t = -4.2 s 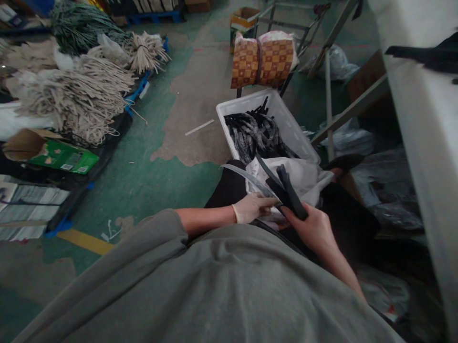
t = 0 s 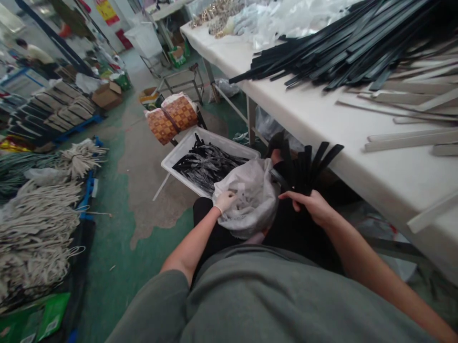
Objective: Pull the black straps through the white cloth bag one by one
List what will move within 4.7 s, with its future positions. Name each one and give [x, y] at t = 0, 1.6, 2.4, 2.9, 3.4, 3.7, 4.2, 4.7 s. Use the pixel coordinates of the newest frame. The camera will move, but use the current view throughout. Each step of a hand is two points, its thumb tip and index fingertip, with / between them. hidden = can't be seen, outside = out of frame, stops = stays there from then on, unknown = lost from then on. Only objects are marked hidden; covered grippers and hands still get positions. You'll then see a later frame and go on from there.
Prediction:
bunch of black straps: [304, 179] hidden hidden [266, 168] [268, 160] [285, 194] [270, 204] [265, 205]
clear plastic sleeve: hidden hidden hidden [261, 223] [252, 212] [229, 203] [233, 200] [220, 203]

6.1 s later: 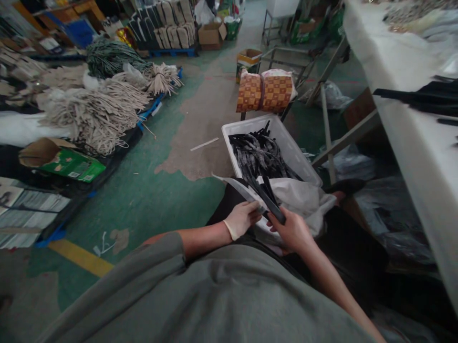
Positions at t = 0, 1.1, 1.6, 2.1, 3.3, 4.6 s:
bunch of black straps: [270, 202] [298, 217] [323, 239] [374, 257] [344, 214] [380, 238]
clear plastic sleeve: [240, 189] [248, 191] [253, 196] [266, 227] [308, 242] hidden
left hand: [257, 198]/[256, 201] [262, 195]/[260, 198] [269, 213]/[271, 215] [229, 167]/[237, 168] [316, 229]/[313, 224] [287, 211]/[279, 211]
right hand: [272, 218]/[274, 224] [289, 229]/[293, 234] [287, 230]/[280, 219] [324, 259]/[313, 268] [320, 219]/[309, 218] [355, 233]/[348, 231]

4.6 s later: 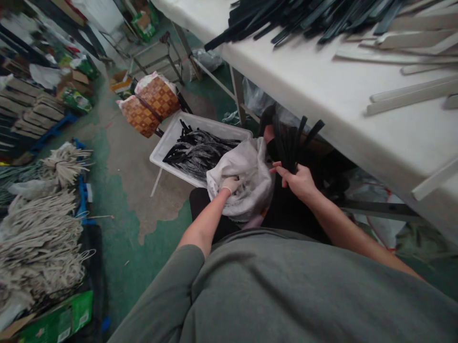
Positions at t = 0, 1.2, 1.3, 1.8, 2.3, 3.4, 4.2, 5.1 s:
bunch of black straps: [290, 155] [258, 188] [260, 184] [248, 159] [250, 138] [247, 199] [243, 199] [226, 197]
clear plastic sleeve: hidden [242, 209] [240, 210] [231, 207] [239, 192] [180, 214] [186, 212] [190, 207]
left hand: [245, 180]/[241, 184] [236, 222]/[242, 222] [237, 221]/[242, 220] [237, 202]/[240, 194] [244, 220]/[248, 220] [189, 197]/[196, 198] [188, 204]/[192, 203] [206, 203]/[211, 207]
right hand: [276, 167]/[275, 166] [240, 201]/[236, 194] [241, 198]/[238, 188] [236, 181]/[236, 172] [236, 160]/[239, 154] [241, 217]/[247, 213] [241, 213]/[250, 211] [226, 208]/[232, 206]

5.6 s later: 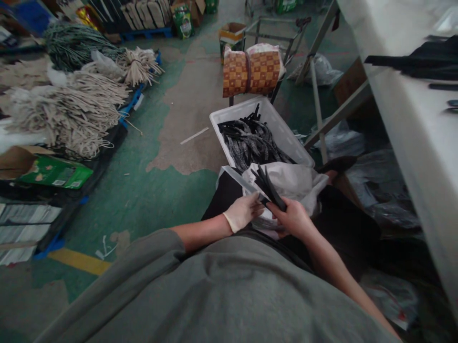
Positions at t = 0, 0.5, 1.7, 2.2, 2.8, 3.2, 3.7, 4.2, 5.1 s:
bunch of black straps: [272, 193] [295, 198] [283, 190] [285, 193] [280, 194] [282, 192] [283, 198] [282, 198] [282, 191]
clear plastic sleeve: [238, 178] [248, 186] [255, 160] [261, 166] [261, 171] [262, 171] [264, 168] [262, 174] [266, 184]
left hand: [256, 190]/[258, 195] [245, 177]/[247, 180] [269, 175]/[267, 180] [268, 172]/[268, 176] [272, 185]/[267, 187] [275, 185]/[269, 188] [274, 183]/[269, 186] [269, 178]/[266, 179] [278, 186]/[277, 186]
right hand: [270, 206]/[274, 214] [281, 203]/[280, 210] [274, 197]/[273, 203] [276, 199]/[276, 206] [271, 201]/[270, 203] [273, 202]/[272, 205] [273, 204]/[273, 207] [273, 205]/[274, 209] [271, 200]/[273, 201]

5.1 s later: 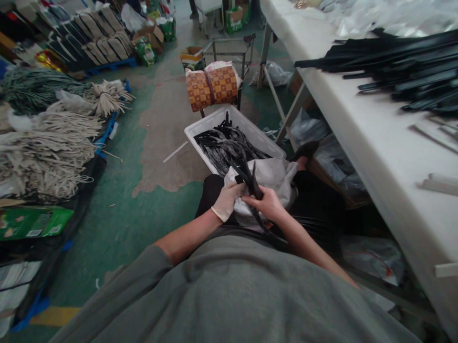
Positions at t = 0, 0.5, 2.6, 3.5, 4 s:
bunch of black straps: [252, 186] [257, 182] [330, 203] [348, 204] [344, 204]
right hand: [243, 196]/[247, 196] [250, 194]/[255, 197] [316, 206]/[304, 211] [325, 202]/[320, 209] [322, 200]/[318, 206]

